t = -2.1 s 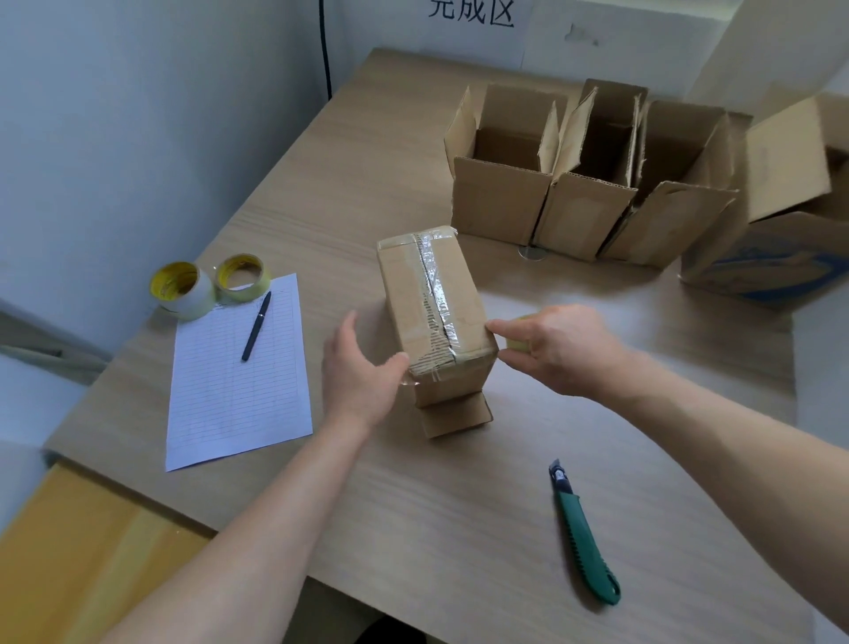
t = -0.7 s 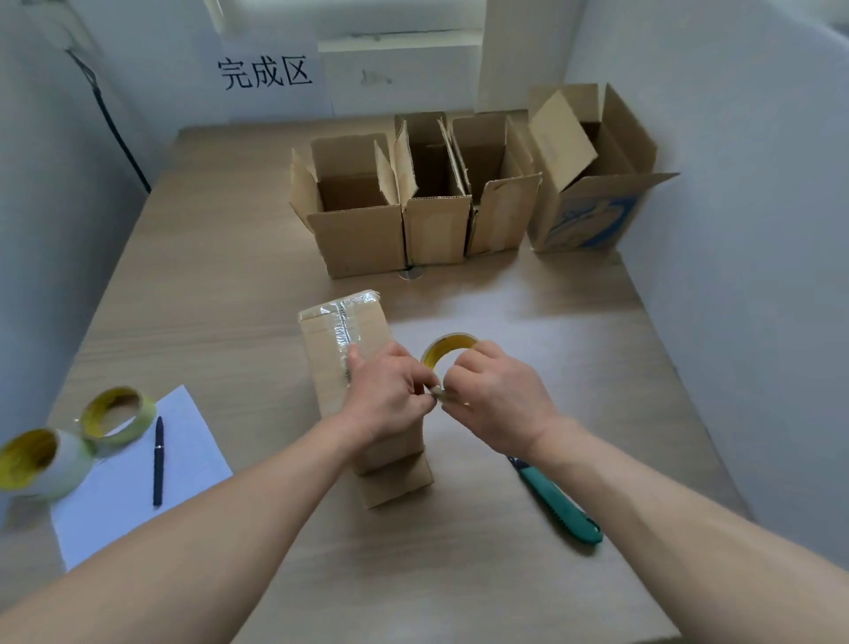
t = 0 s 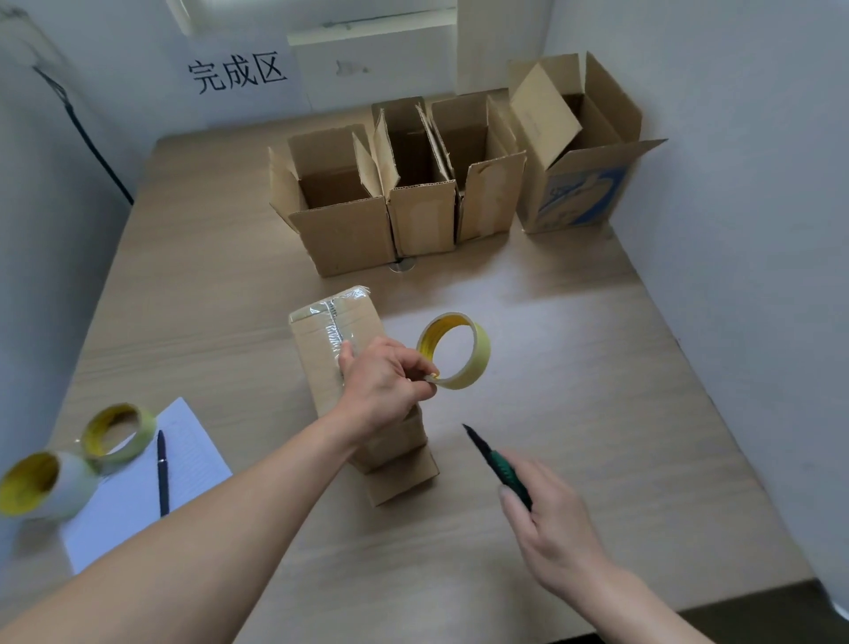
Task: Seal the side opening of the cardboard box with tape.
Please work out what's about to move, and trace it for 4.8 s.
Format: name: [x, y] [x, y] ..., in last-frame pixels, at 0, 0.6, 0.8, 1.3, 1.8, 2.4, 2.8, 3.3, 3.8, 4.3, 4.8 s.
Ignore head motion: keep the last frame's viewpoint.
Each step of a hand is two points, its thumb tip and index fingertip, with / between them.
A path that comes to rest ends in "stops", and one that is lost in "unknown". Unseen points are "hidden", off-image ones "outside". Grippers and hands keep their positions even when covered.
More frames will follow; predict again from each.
roll of clear tape with yellow core: [454, 351] [454, 352] [453, 352] [455, 351] [457, 350] [431, 370] [469, 341] [460, 364] [450, 368] [441, 372] [519, 471]
green utility knife: [507, 475] [463, 448] [462, 446] [559, 464] [565, 469] [574, 476] stops
left hand: [436, 378]/[439, 370] [436, 378]/[439, 369] [435, 379]/[438, 369] [435, 376]/[439, 367] [437, 378]/[437, 369] [427, 400]/[419, 364] [424, 406]/[421, 347] [410, 346]/[420, 338] [349, 384]/[337, 366] [384, 409]/[354, 377] [387, 414]/[363, 380]
right hand: [506, 494]/[486, 464] [464, 463]/[450, 427] [462, 458]/[449, 428] [561, 482]/[565, 468] [442, 384]/[434, 361] [431, 379]/[422, 366] [448, 372]/[442, 376] [461, 361]/[456, 365] [418, 353]/[416, 364] [440, 364]/[444, 369] [495, 498]/[476, 472]

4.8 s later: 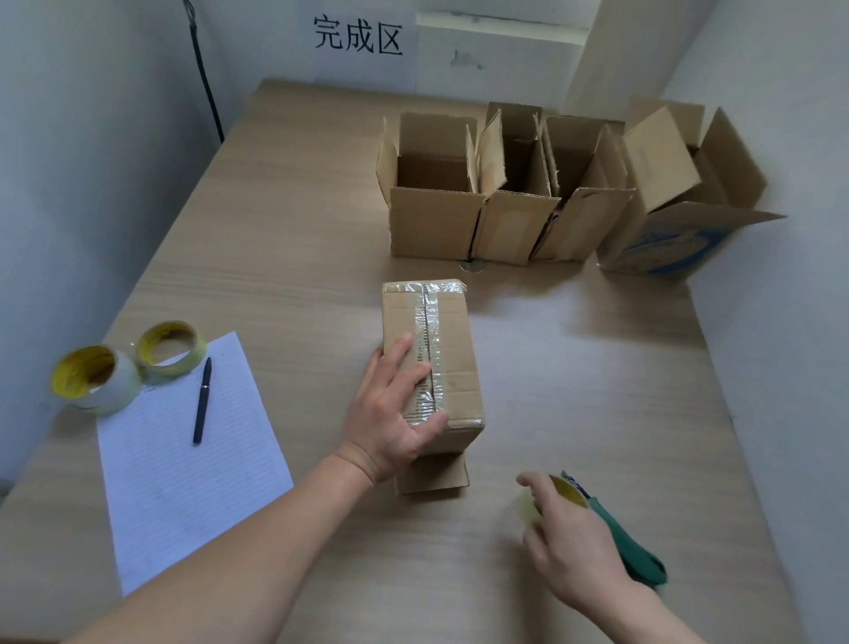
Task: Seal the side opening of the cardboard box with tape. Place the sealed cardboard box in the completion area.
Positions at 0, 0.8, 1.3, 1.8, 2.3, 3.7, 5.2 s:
narrow taped cardboard box: [431, 368] [433, 366] [432, 361] [431, 357] [429, 360] [439, 360] [728, 305]
left hand: [445, 408]/[427, 368] [421, 374]/[431, 362] [423, 383]/[427, 363] [428, 305]/[390, 272] [391, 283]/[367, 294] [393, 333]/[409, 358] [663, 333]/[652, 341]
right hand: [526, 521]/[515, 490] [437, 389]/[440, 357] [423, 287]/[439, 268] [426, 298]/[457, 261] [444, 289]/[458, 262] [483, 341]/[470, 369] [772, 324]/[779, 349]

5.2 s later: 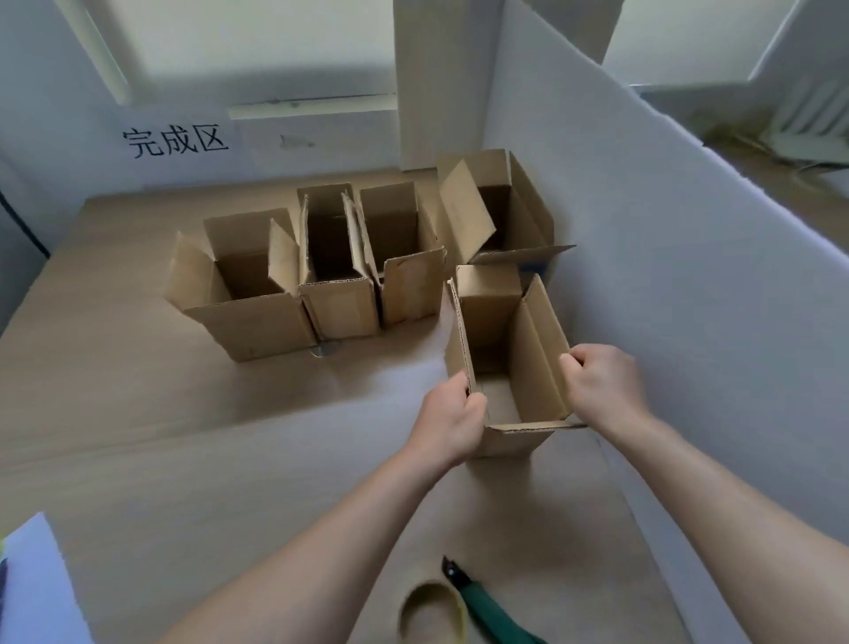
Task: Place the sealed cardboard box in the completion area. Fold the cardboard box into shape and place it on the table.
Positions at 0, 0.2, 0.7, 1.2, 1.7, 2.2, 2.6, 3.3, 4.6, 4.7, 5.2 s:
narrow taped cardboard box: [511, 365] [531, 340] [545, 325] [536, 360] stops
left hand: [469, 403]/[466, 412] [511, 373]/[508, 382] [549, 343]/[516, 335] [367, 423]/[355, 393] outside unknown
right hand: [575, 359]/[585, 385] [595, 326]/[596, 345] [594, 306]/[587, 300] [430, 386]/[431, 361] outside unknown

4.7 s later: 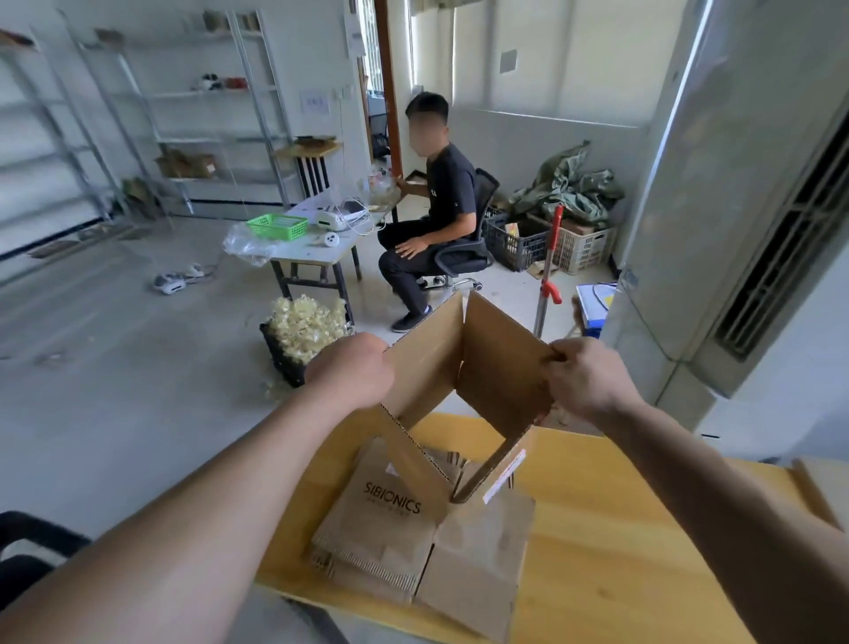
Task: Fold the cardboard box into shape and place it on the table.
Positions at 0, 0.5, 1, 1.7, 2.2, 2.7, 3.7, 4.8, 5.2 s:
cardboard box with red stamps and barcode label: [464, 398] [445, 454] [404, 450] [410, 447] [415, 451] [412, 455] outside outside outside
left hand: [380, 362]/[377, 370] [398, 371]/[390, 371] [416, 373]/[396, 364] [398, 386]/[390, 369] [375, 411]/[394, 408] [379, 428]/[378, 418] outside outside outside
right hand: [555, 363]/[543, 378] [497, 428]/[502, 408] [420, 463]/[442, 401] [432, 455]/[438, 455] [441, 441]/[492, 387] [431, 436]/[459, 396] outside outside outside

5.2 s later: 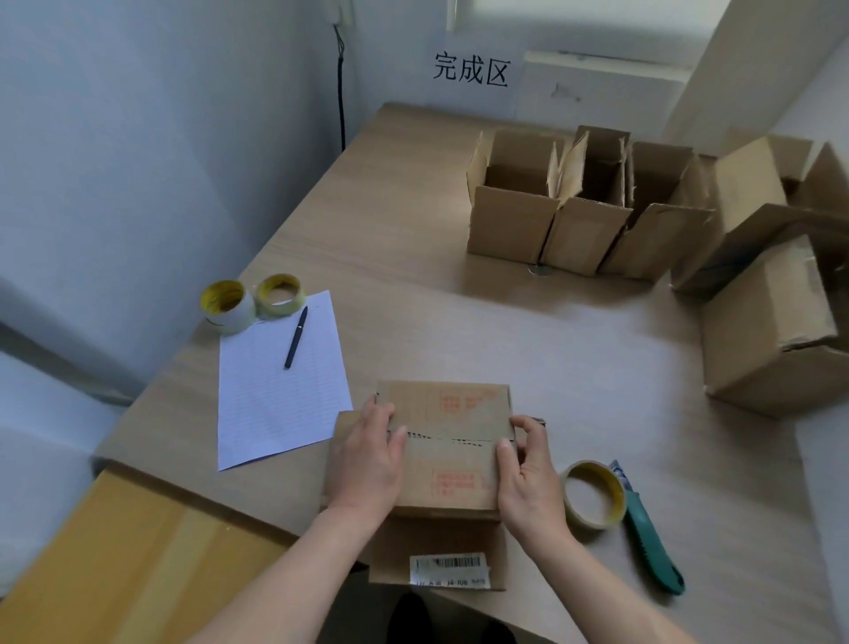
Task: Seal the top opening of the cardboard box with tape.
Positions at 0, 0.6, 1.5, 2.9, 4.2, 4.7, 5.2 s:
roll of clear tape with yellow core: [592, 497] [590, 496] [483, 421] [489, 426] [481, 419] [474, 411] [457, 405]
left hand: [402, 422]/[392, 407] [467, 451]/[422, 411] [425, 416]/[436, 377] [464, 392]/[468, 395] [446, 395]/[447, 400] [430, 385]/[429, 388] [398, 389]/[389, 389]
right hand: [501, 436]/[505, 418] [628, 533]/[610, 528] [499, 422]/[500, 447] [503, 423]/[505, 446] [497, 404]/[499, 427] [455, 421]/[479, 409] [471, 416]/[478, 403]

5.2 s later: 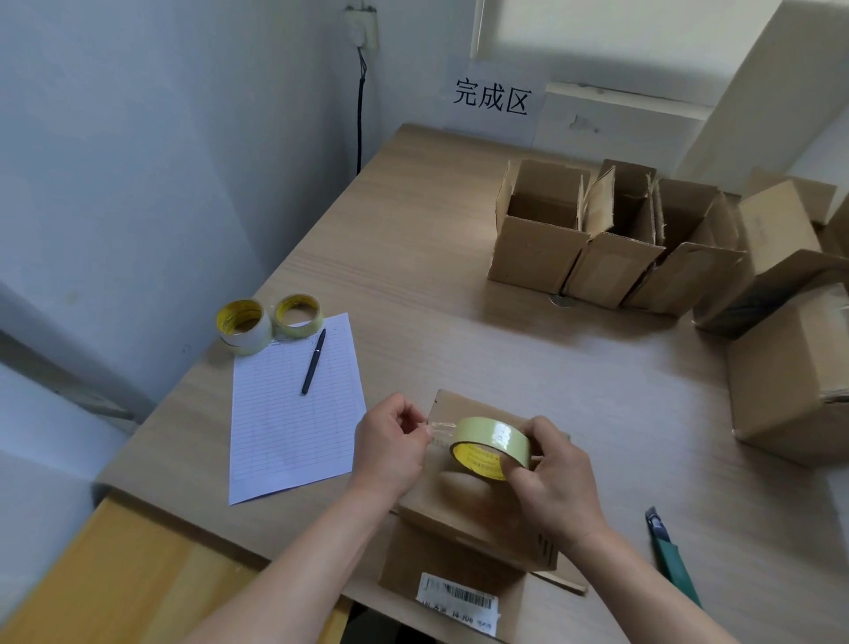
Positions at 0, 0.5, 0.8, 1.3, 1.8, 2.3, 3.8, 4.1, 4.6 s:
roll of clear tape with yellow core: [491, 447] [481, 454] [479, 455] [479, 455] [570, 487] [583, 514] [544, 510] [551, 511] [533, 521]
cardboard box with red stamps and barcode label: [478, 491] [478, 491] [478, 491] [478, 489] [487, 482] [493, 482] [559, 419] [569, 420] [570, 419]
left hand: [429, 428]/[422, 429] [392, 433]/[393, 435] [407, 439]/[405, 444] [438, 416]/[451, 394] [442, 413]/[457, 396] [444, 414]/[457, 396] [529, 452]/[556, 444] [558, 502]/[540, 463] [537, 477]/[545, 492]
right hand: [506, 461]/[515, 449] [498, 472]/[503, 453] [495, 476]/[500, 453] [493, 473]/[494, 446] [571, 461]/[589, 481] [561, 481]/[593, 494] [578, 461]/[595, 442] [580, 458]/[602, 446] [598, 457]/[603, 435]

